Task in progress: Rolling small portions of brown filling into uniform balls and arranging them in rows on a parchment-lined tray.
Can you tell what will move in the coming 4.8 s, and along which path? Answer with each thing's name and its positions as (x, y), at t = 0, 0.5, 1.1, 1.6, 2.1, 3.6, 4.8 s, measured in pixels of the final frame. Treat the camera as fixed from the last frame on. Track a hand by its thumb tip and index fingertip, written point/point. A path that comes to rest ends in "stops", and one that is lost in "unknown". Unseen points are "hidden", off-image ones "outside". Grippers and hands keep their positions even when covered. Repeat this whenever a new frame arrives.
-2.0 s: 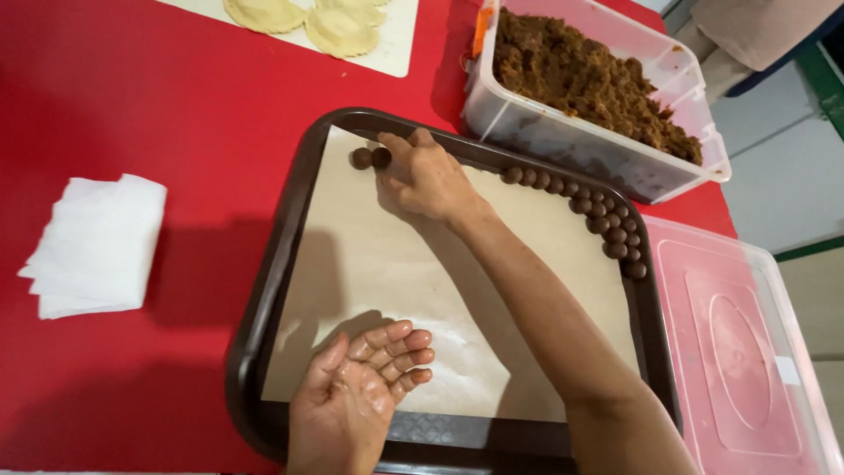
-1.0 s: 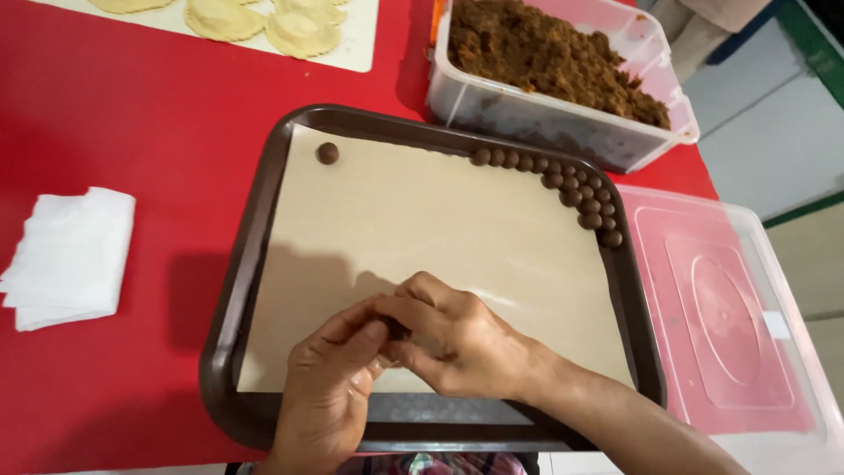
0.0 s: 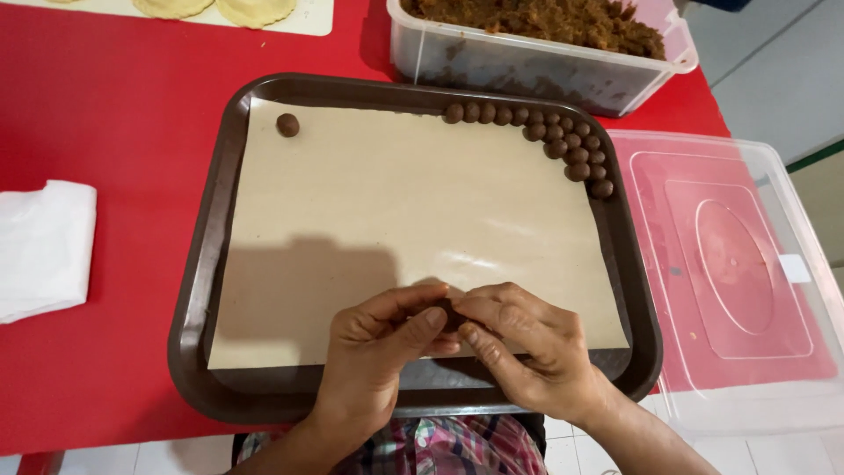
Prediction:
brown filling ball: (450, 315) (435, 318) (424, 333) (423, 338) (412, 348) (311, 324) (314, 342)
left hand: (435, 321)/(443, 288) (422, 314)/(438, 292) (421, 324)/(441, 335) (416, 326)/(439, 312) (407, 326)/(437, 330) (307, 287)/(343, 297) (272, 266)/(331, 240)
right hand: (469, 331)/(461, 305) (453, 331)/(446, 308) (444, 338)/(434, 326) (436, 341)/(429, 327) (433, 353)/(429, 342) (483, 23)/(468, 25) (257, 403)/(197, 282)

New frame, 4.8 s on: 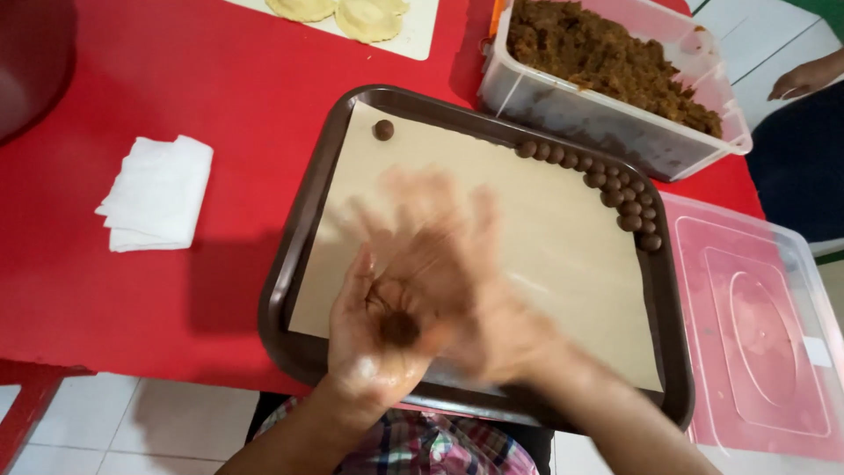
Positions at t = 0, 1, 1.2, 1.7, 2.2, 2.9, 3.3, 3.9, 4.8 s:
left hand: (372, 253)/(427, 240) (355, 382)/(328, 286) (409, 243)/(477, 211) (418, 243)/(459, 202) (384, 235)/(445, 200) (372, 244)/(415, 227) (370, 238)/(417, 216) (340, 291)/(368, 247) (396, 272)/(435, 252)
right hand: (386, 362)/(337, 251) (400, 360)/(403, 236) (405, 302)/(393, 204) (416, 290)/(384, 205) (374, 407)/(322, 276) (387, 388)/(344, 247) (379, 386)/(343, 261) (419, 300)/(396, 191) (343, 318)/(320, 240)

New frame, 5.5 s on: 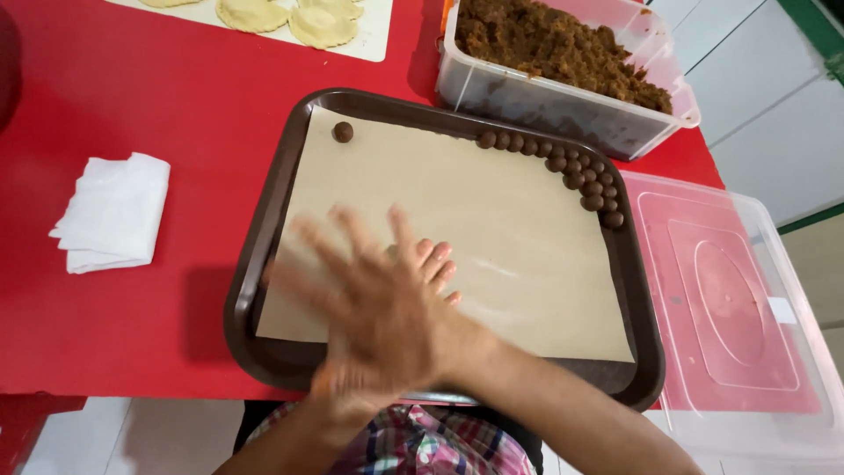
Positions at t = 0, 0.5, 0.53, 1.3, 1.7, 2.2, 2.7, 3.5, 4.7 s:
brown filling ball: hidden (390, 307) (390, 305) (555, 203) (574, 194) stops
brown filling ball: (343, 132) (343, 132) (343, 132) (343, 132) (343, 132) (343, 132) (343, 159) (461, 288) (473, 315)
left hand: (312, 381)/(275, 271) (355, 243)/(421, 226) (354, 242)/(421, 223) (294, 247)/(367, 228) (282, 259)/(351, 253) (306, 267)/(365, 266) (323, 263)/(350, 245) (443, 300)/(446, 272) (458, 312)/(474, 304)
right hand: (339, 398)/(299, 286) (437, 264)/(423, 202) (441, 264)/(429, 213) (553, 211)/(556, 194) (630, 189)/(631, 157) (422, 173)/(406, 141) (347, 174)/(338, 151) (474, 305)/(461, 275) (491, 325)/(484, 306)

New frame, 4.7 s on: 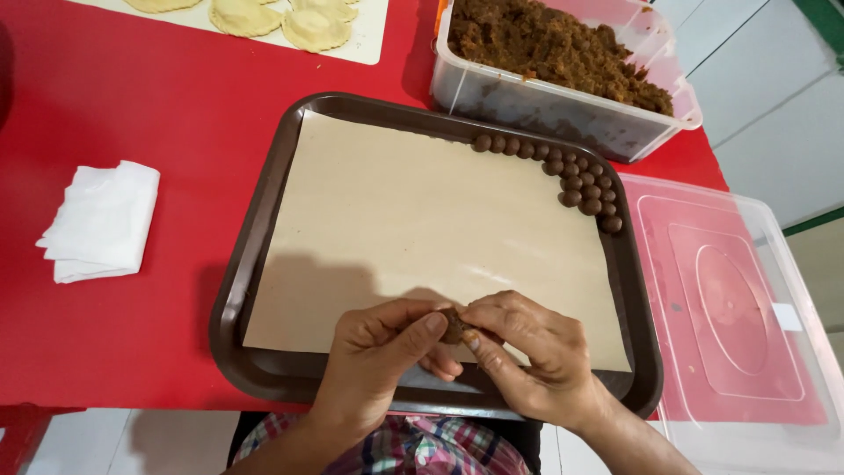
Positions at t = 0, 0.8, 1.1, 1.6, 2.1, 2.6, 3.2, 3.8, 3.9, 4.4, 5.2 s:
brown filling ball: (452, 326) (450, 337) (450, 340) (445, 336) (433, 325) (342, 301) (321, 283) hidden hidden hidden hidden
left hand: (440, 322)/(458, 313) (439, 326)/(458, 323) (442, 332)/(461, 329) (436, 328)/(454, 333) (428, 323)/(446, 311) (329, 261)/(381, 255) (305, 246)/(354, 224) (349, 267)/(371, 215) (352, 259)/(383, 214) (319, 235)/(377, 215) (316, 242)/(393, 227)
right hand: (472, 336)/(466, 316) (468, 344)/(469, 336) (466, 349)/(463, 329) (463, 337)/(460, 332) (458, 325)/(453, 309) (540, 66)/(547, 56) (515, 78)/(516, 64) (331, 285)/(283, 189) (282, 408)/(228, 284) (347, 337)/(323, 229) (333, 386)/(296, 285)

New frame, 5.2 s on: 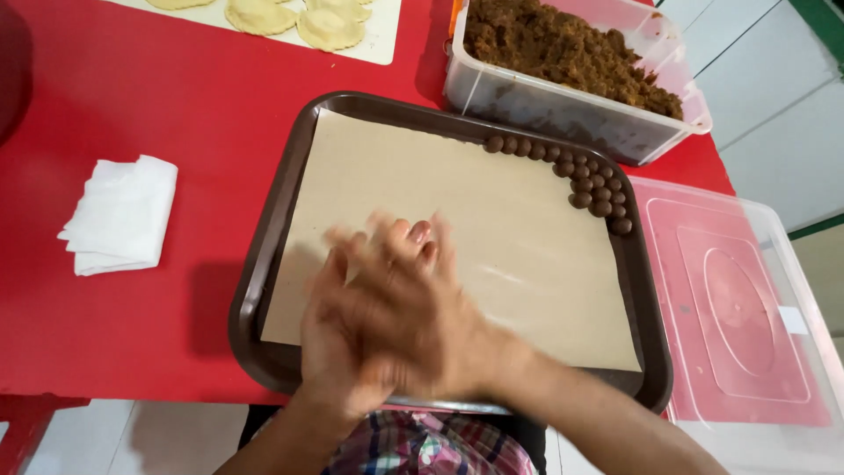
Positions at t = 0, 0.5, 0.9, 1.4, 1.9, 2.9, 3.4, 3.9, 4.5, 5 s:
left hand: (337, 244)/(411, 230) (338, 286)/(399, 222) (360, 272)/(396, 274) (369, 261)/(400, 206) (363, 264)/(393, 259) (360, 261)/(421, 236) (414, 224)/(459, 198) (444, 208)/(452, 241) (468, 204)/(493, 217) (508, 138)/(515, 164)
right hand: (363, 389)/(322, 287) (331, 440)/(267, 328) (364, 326)/(340, 234) (348, 290)/(331, 204) (328, 454)/(257, 338) outside/(250, 327) (386, 334)/(380, 218) (549, 212)/(471, 126) (464, 291)/(416, 186) (685, 237)/(688, 198)

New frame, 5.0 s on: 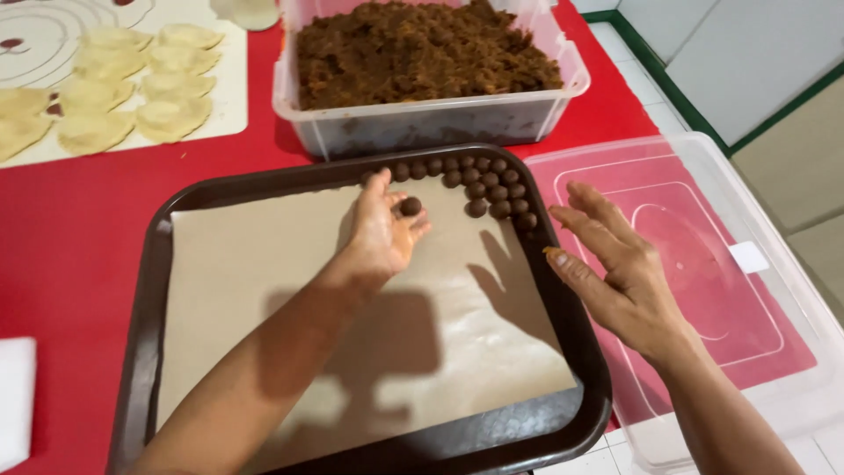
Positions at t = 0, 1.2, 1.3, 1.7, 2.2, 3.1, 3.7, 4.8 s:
brown filling ball: (410, 206) (436, 187) stops
left hand: (384, 172)/(405, 193) (446, 223)/(444, 225) (460, 220)/(446, 217) (487, 219)/(481, 216) (320, 266)/(334, 264) (237, 269)/(249, 266) (245, 276)/(259, 266) (249, 269)/(269, 271)
right hand: (555, 257)/(550, 208) (538, 236)/(542, 208) (544, 233)/(545, 205) (550, 230)/(553, 205) (487, 144)/(481, 131) (411, 90)/(416, 77) (382, 40)/(381, 46) (384, 95)/(391, 100)

